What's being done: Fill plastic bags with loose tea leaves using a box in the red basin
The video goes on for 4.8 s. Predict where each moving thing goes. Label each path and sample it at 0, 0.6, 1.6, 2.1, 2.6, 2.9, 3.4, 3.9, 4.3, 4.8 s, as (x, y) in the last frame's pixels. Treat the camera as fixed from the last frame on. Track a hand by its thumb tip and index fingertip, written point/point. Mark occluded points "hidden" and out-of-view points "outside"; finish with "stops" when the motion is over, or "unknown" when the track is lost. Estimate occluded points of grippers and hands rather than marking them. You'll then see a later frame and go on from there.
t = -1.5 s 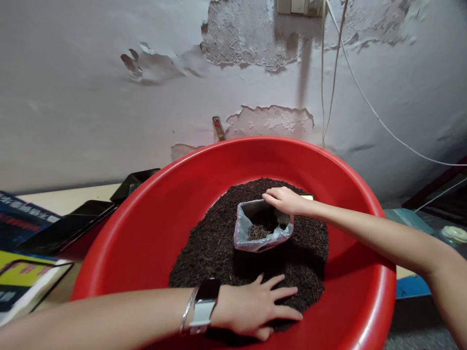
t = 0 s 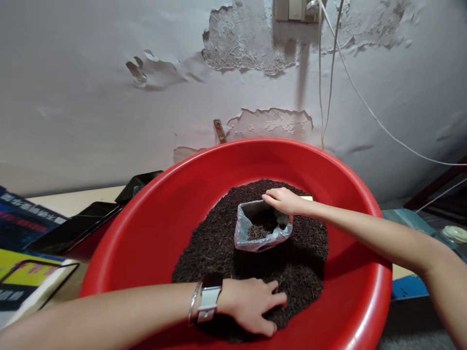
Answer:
small box lined with a clear plastic bag: (263, 228) (263, 227) (263, 228) (263, 228) (262, 228) (262, 228) (262, 217) (264, 220) stops
left hand: (274, 337)/(286, 307) (287, 287)/(286, 277) (239, 346)/(289, 294) (221, 339)/(268, 281) (229, 323)/(265, 279) (235, 301)/(260, 282) (273, 252)/(287, 244) (276, 236)/(277, 232) stops

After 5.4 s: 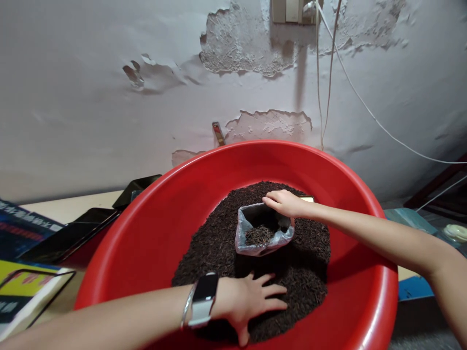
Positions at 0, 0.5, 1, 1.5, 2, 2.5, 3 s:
left hand: (244, 349)/(293, 312) (243, 342)/(285, 271) (252, 308)/(281, 268) (268, 308)/(285, 280) (273, 239)/(282, 229) (266, 227)/(274, 214) (270, 230)/(273, 214)

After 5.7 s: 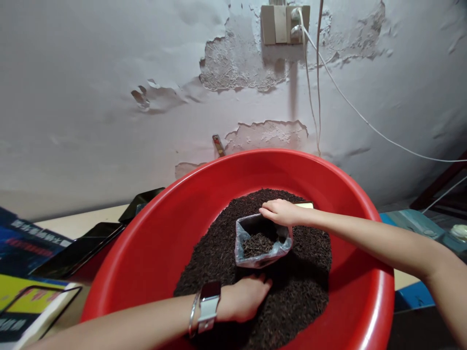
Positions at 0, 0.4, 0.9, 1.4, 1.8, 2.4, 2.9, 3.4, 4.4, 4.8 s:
left hand: (257, 313)/(273, 289) outside/(285, 300) (284, 314)/(298, 299) (280, 262)/(286, 257) outside/(298, 300) outside/(301, 307) outside/(287, 326) outside/(295, 331) (264, 235)/(270, 223) (262, 238)/(269, 227)

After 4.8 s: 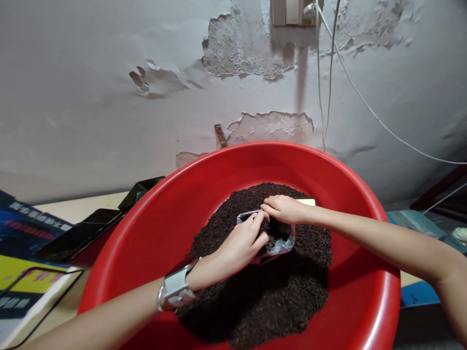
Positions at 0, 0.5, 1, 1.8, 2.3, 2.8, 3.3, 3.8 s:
small box lined with a clear plastic bag: (267, 238) (264, 229) (265, 240) (264, 239) (264, 240) (265, 235) (265, 241) (265, 240)
left hand: (264, 233)/(271, 222) (284, 272)/(294, 263) unknown

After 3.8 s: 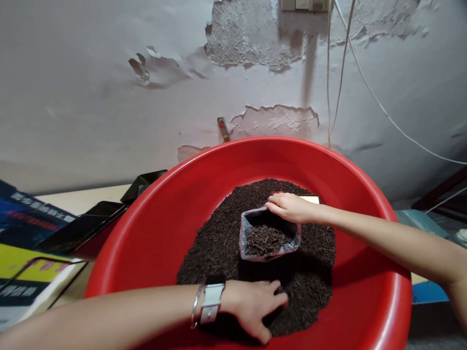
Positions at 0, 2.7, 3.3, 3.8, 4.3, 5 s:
small box lined with a clear plastic bag: (270, 237) (274, 220) (274, 218) (278, 215) (275, 218) (275, 218)
left hand: (265, 349)/(288, 311) (266, 321)/(266, 309) (255, 210)/(257, 200) (258, 214)/(260, 215) (257, 213)/(253, 218) (258, 213)/(254, 219)
right hand: (265, 207)/(273, 212) (299, 340)/(298, 299) (272, 291)/(276, 263) (251, 261)/(256, 254) (244, 309)/(246, 284) (273, 306)/(278, 285)

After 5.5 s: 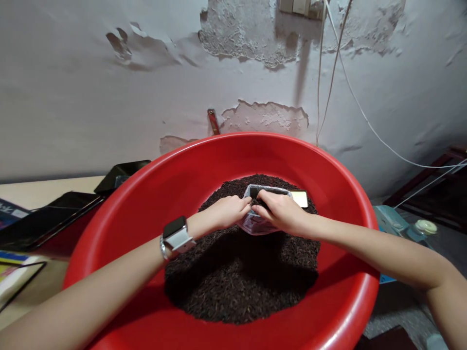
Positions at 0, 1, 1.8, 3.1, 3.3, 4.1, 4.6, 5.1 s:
right hand: (252, 210)/(258, 205) (275, 305)/(263, 275) (248, 214)/(256, 205) (287, 307)/(284, 273) (292, 326)/(276, 294) (249, 212)/(252, 206) (256, 202)/(259, 201) (256, 212)/(251, 207)

